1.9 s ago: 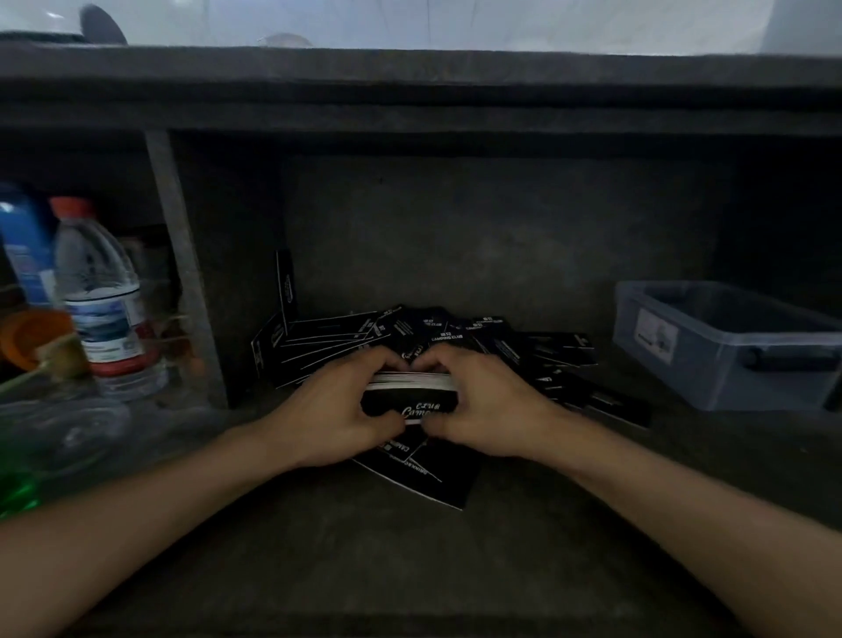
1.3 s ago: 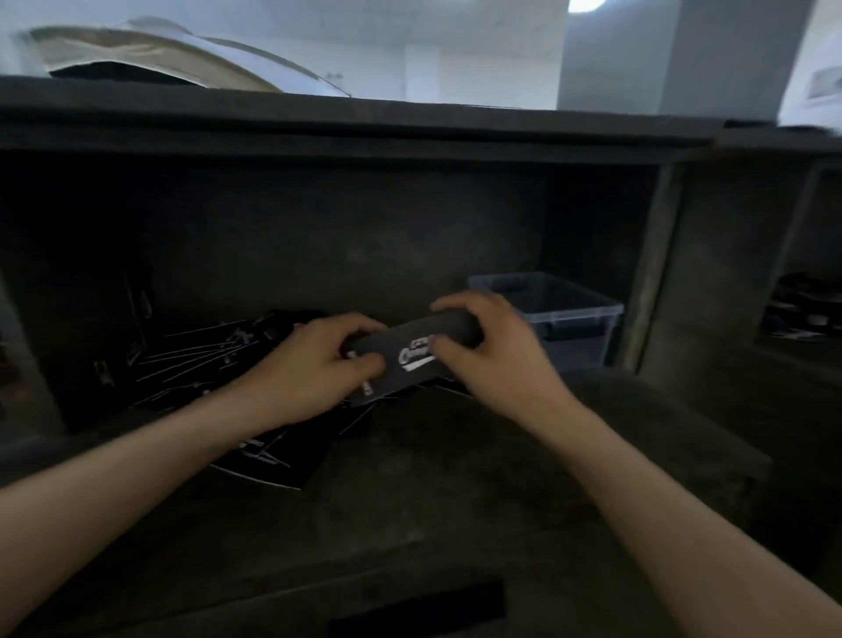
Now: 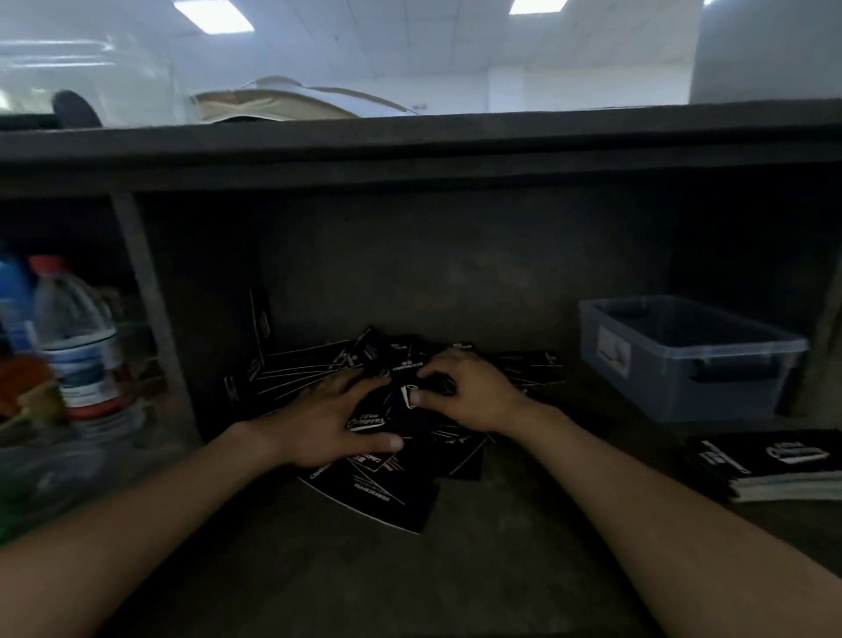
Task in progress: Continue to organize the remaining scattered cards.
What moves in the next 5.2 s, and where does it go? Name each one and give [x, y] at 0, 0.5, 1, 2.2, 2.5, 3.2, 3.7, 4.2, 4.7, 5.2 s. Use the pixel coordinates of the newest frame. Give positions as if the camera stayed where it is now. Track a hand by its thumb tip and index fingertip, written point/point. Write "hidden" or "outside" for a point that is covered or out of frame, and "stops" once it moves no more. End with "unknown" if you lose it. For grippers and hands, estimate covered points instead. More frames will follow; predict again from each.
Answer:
stack of black cards: hidden [406, 372] [406, 436] [372, 431] [381, 432] [389, 425] [400, 421] stops
black printed card: hidden hidden hidden hidden hidden hidden hidden [487, 349] [466, 372] [466, 347]
left hand: [399, 444]/[391, 374] [373, 384]/[366, 347] [397, 451]/[407, 410] [347, 458]/[354, 427] [354, 432]/[365, 426] [375, 427]/[376, 421] [375, 441]/[360, 392] [387, 432]/[395, 417] [389, 435]/[388, 427] [385, 434]/[382, 425]
right hand: [407, 400]/[420, 381] [424, 403]/[422, 359] [458, 443]/[446, 399] [393, 384]/[377, 383] [415, 394]/[448, 380] [485, 366]/[491, 348] [455, 370]/[441, 365] [501, 344]/[505, 356] [471, 384]/[482, 349] [471, 348]/[474, 336]

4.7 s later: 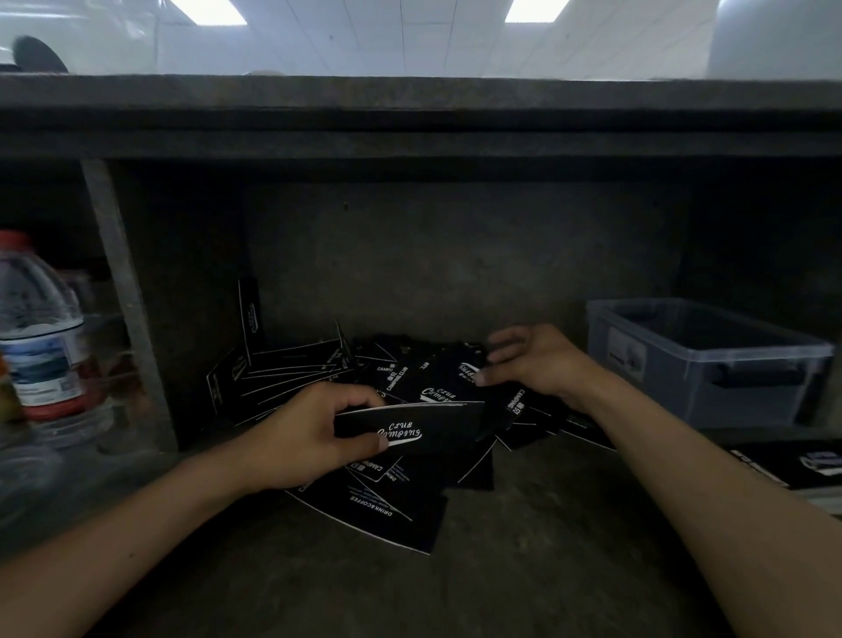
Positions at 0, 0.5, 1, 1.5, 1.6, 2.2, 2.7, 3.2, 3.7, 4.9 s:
stack of black cards: [408, 429] [406, 432] [407, 432] [400, 415] [396, 404] [413, 443] [406, 438] [406, 437] [395, 443] [396, 439]
black printed card: [471, 374] [473, 346] [442, 392] [464, 359] [447, 355] hidden hidden hidden hidden hidden
black printed card: hidden hidden hidden hidden hidden [436, 394] [414, 401] hidden hidden hidden
left hand: [393, 441]/[391, 433] [387, 440]/[384, 430] [392, 440]/[391, 429] [385, 431]/[380, 416] [381, 423]/[370, 410] [395, 460]/[407, 420] [389, 461]/[357, 403] [365, 445]/[372, 439] [353, 446]/[370, 427] [363, 442]/[378, 433]
right hand: [478, 386]/[488, 349] [479, 347]/[483, 334] [452, 392]/[441, 376] [459, 353]/[459, 303] [453, 345]/[463, 311] [453, 414]/[466, 389] [461, 409]/[447, 410] [472, 399]/[473, 377] [444, 351]/[429, 379] [458, 409]/[478, 378]

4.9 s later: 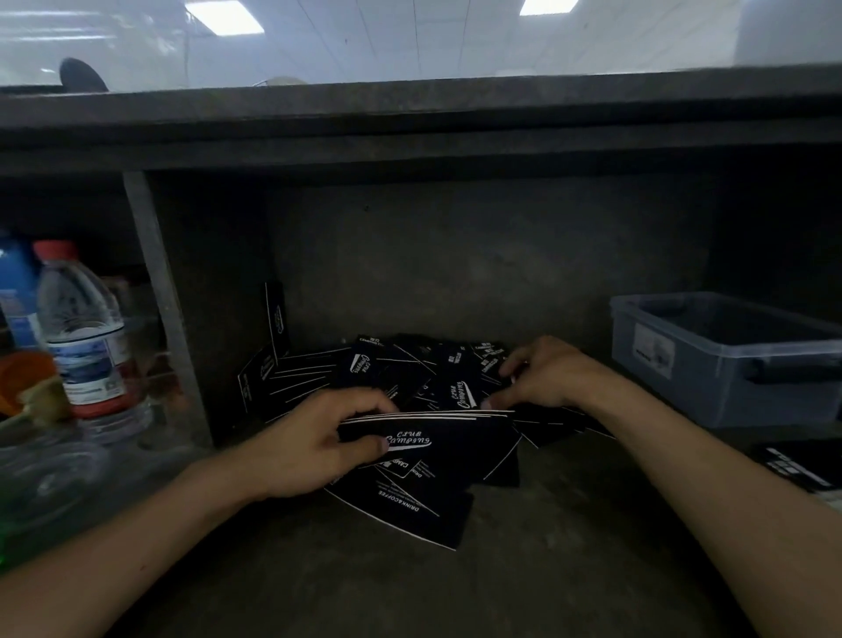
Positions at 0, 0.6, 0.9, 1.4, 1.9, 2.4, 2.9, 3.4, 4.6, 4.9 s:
black printed card: [460, 393] [460, 393] [460, 393] [474, 344] hidden hidden hidden hidden hidden hidden
left hand: [389, 439]/[404, 430] [402, 446]/[392, 415] [401, 450]/[409, 421] [403, 446]/[397, 433] [398, 447]/[404, 391] [403, 441]/[414, 426] [401, 446]/[416, 398] [402, 445]/[408, 424] [402, 447]/[412, 399] [402, 445]/[410, 397]
right hand: [482, 407]/[501, 376] [503, 340]/[508, 317] [459, 361]/[449, 354] [508, 314]/[513, 300] [534, 372]/[531, 353] [520, 318]/[514, 299] [508, 323]/[492, 331] [541, 372]/[541, 353] [492, 340]/[484, 332] [486, 391]/[498, 368]

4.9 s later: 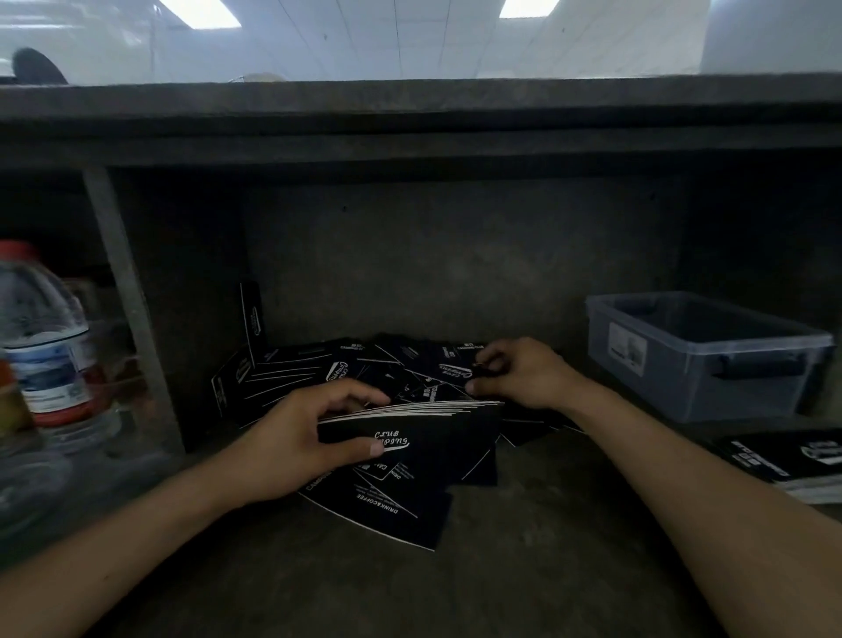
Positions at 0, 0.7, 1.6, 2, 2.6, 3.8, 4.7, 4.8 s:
black printed card: [455, 370] [491, 324] [462, 364] [441, 392] hidden hidden hidden hidden
left hand: [380, 447]/[388, 398] [380, 445]/[378, 430] [381, 450]/[376, 367] [379, 448]/[380, 385] [380, 443]/[380, 421] [382, 447]/[382, 429] [381, 448]/[389, 413] [382, 447]/[390, 414]
right hand: [466, 391]/[477, 367] [489, 345]/[503, 273] [462, 346]/[454, 310] [473, 356]/[464, 360] [472, 377]/[455, 379] [511, 411]/[497, 381] [503, 374]/[514, 367] [509, 371]/[513, 362]

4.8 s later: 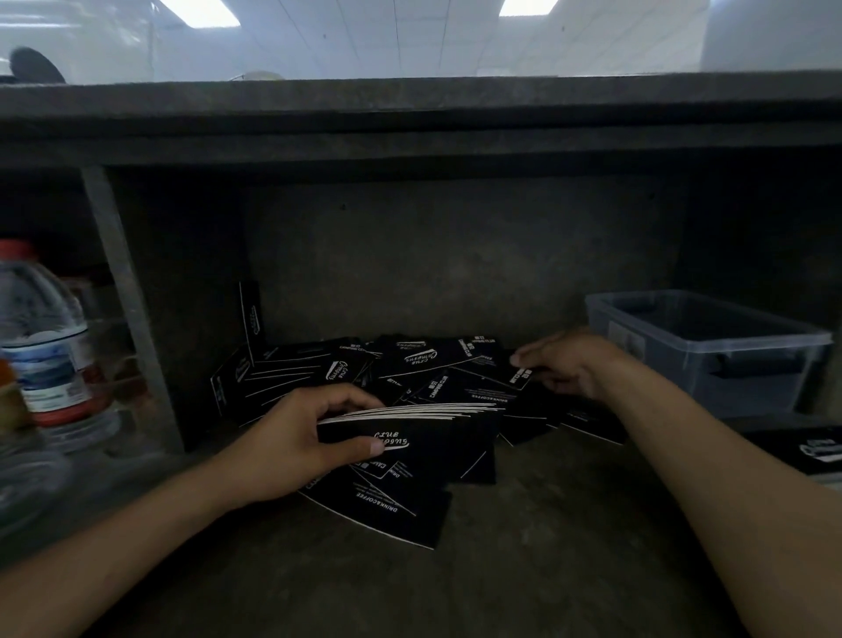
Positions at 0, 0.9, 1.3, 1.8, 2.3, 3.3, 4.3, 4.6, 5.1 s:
black printed card: [500, 376] [448, 342] [426, 392] hidden hidden hidden hidden hidden hidden
black printed card: hidden hidden hidden [440, 377] [482, 327] [447, 389] hidden hidden hidden
black printed card: hidden hidden hidden hidden hidden hidden [491, 371] [491, 370] [495, 346]
left hand: [381, 446]/[388, 412] [380, 446]/[383, 417] [380, 448]/[375, 371] [381, 446]/[385, 420] [381, 445]/[381, 430] [377, 445]/[389, 410] [378, 444]/[393, 396] [379, 444]/[390, 412] [381, 445]/[389, 420]
right hand: [508, 369]/[512, 361] [458, 354]/[460, 344] [415, 370]/[413, 373] [454, 397]/[471, 382] [481, 335]/[510, 276] [498, 365]/[465, 368] [497, 335]/[500, 342] [503, 377]/[522, 364] [516, 353]/[522, 343]

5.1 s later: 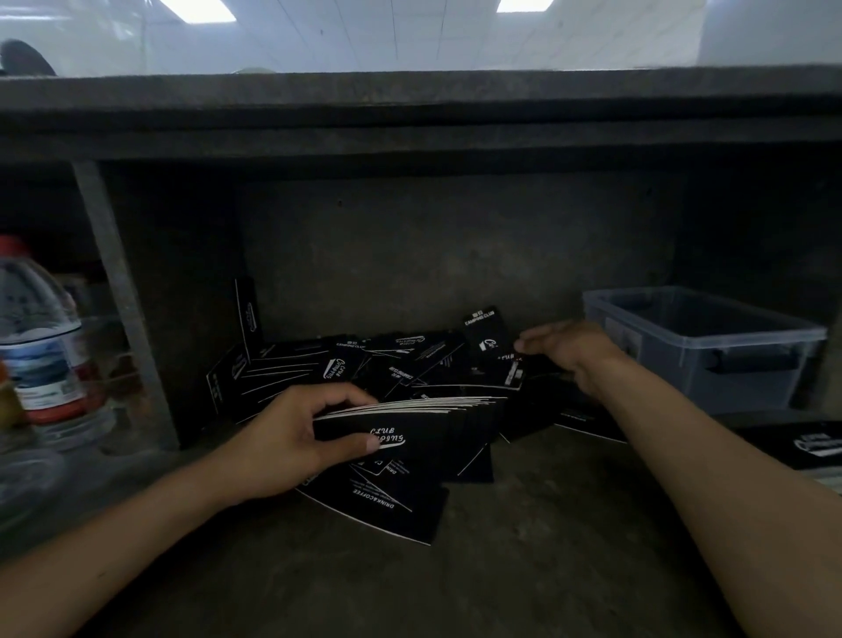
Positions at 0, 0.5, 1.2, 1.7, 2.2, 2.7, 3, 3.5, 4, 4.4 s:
black printed card: [492, 342] [475, 322] hidden hidden hidden hidden hidden hidden hidden hidden
black printed card: hidden hidden hidden hidden hidden [441, 350] [410, 388] hidden hidden hidden
black printed card: hidden hidden hidden hidden hidden hidden hidden [446, 369] [453, 369] [510, 312]
left hand: [377, 441]/[386, 417] [377, 442]/[385, 404] [378, 443]/[388, 411] [376, 441]/[383, 419] [375, 442]/[378, 404] [377, 449]/[372, 373] [377, 447]/[360, 351] [377, 439]/[377, 419] stops
right hand: [513, 349]/[519, 340] [493, 302]/[497, 291] [522, 345]/[524, 328] [462, 352]/[437, 326] [465, 384]/[450, 360] [469, 346]/[464, 350] [449, 377]/[442, 382] [464, 365]/[466, 354] [486, 356]/[491, 342] [534, 276]/[552, 265]

